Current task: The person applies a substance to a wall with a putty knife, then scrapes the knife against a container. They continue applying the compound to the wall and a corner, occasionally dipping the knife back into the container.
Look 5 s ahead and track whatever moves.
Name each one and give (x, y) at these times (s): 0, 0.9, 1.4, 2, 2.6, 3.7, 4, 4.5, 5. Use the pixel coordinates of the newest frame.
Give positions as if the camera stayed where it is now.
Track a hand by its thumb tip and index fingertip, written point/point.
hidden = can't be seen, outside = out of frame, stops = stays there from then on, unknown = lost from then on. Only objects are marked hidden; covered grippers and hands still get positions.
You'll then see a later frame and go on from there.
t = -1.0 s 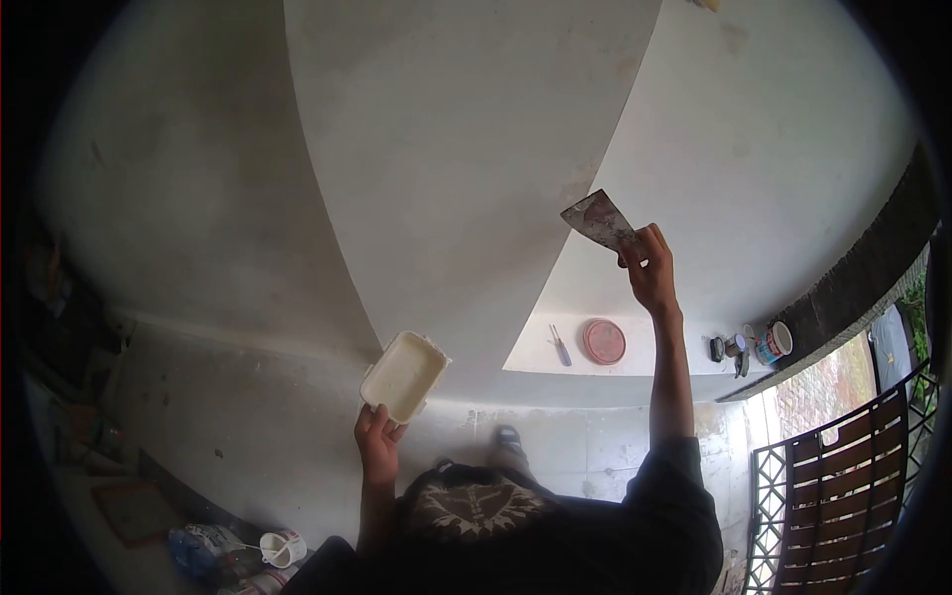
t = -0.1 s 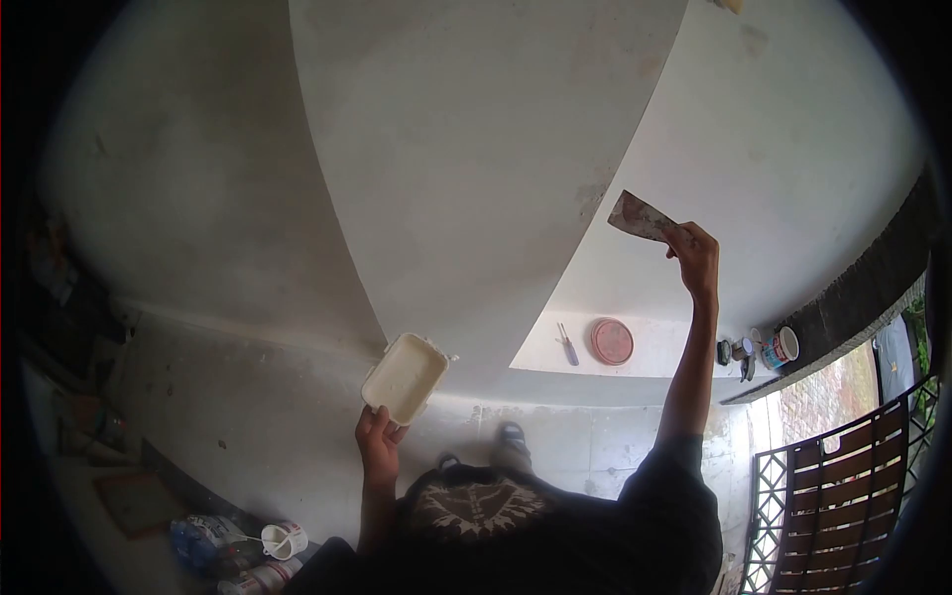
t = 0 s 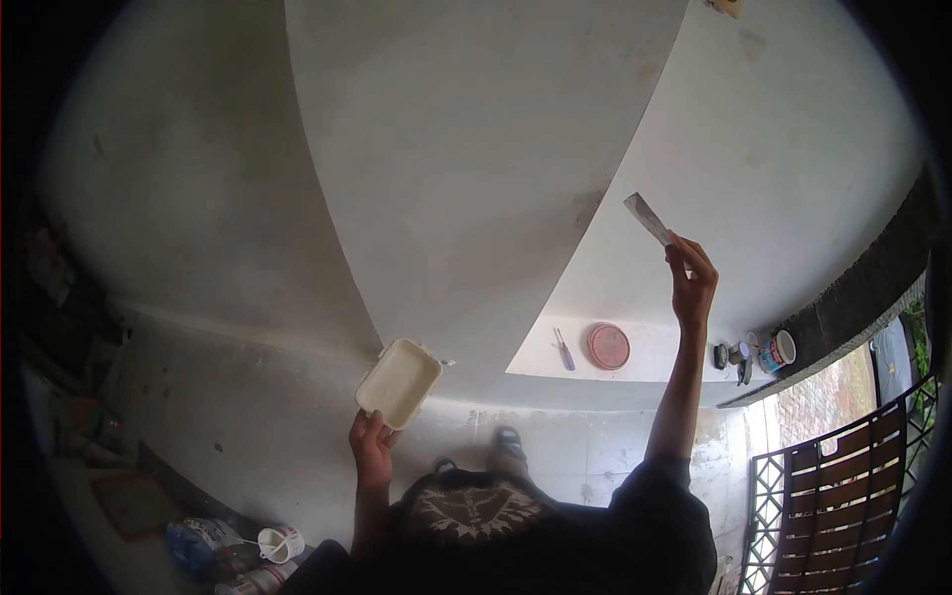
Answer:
metal putty knife: (652, 222) (615, 230) (632, 267) (578, 258) (565, 258) (594, 222) (564, 332) (654, 453) (748, 465)
cream rectangular plastic container: (399, 384) (401, 383) (403, 383) (399, 384) (401, 385) (403, 384) (405, 389) (541, 398) (709, 399)
left hand: (375, 413)/(376, 398) (375, 412)/(377, 397) (376, 411)/(379, 395) (375, 414)/(376, 399) (374, 412)/(376, 397) (377, 414)/(379, 400) (377, 417)/(381, 401) (510, 403)/(512, 394) (694, 399)/(689, 394)
right hand: (670, 246)/(669, 236) (637, 266)/(627, 251) (616, 305)/(624, 281) (564, 286)/(575, 256) (552, 290)/(562, 260) (582, 266)/(601, 234) (559, 367)/(561, 336) (650, 466)/(644, 465) (746, 476)/(739, 474)

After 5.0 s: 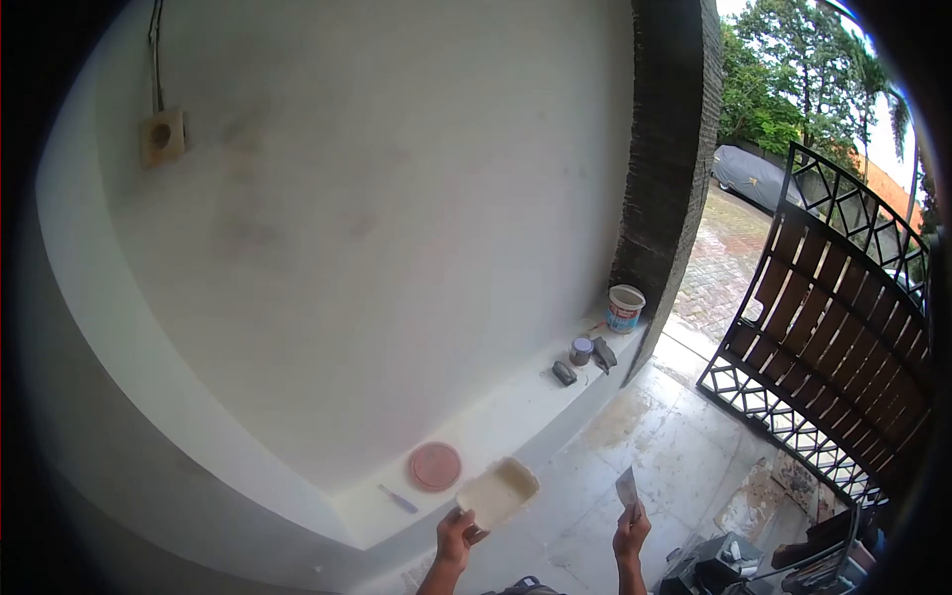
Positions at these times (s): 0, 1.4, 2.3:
metal putty knife: (628, 491) (709, 312) (628, 267)
cream rectangular plastic container: (497, 494) (664, 307) (611, 292)
left hand: (470, 513)/(473, 503) (653, 312)/(650, 315) (615, 300)/(603, 307)
right hand: (632, 505)/(625, 505) (716, 315)/(713, 316) (640, 260)/(632, 265)

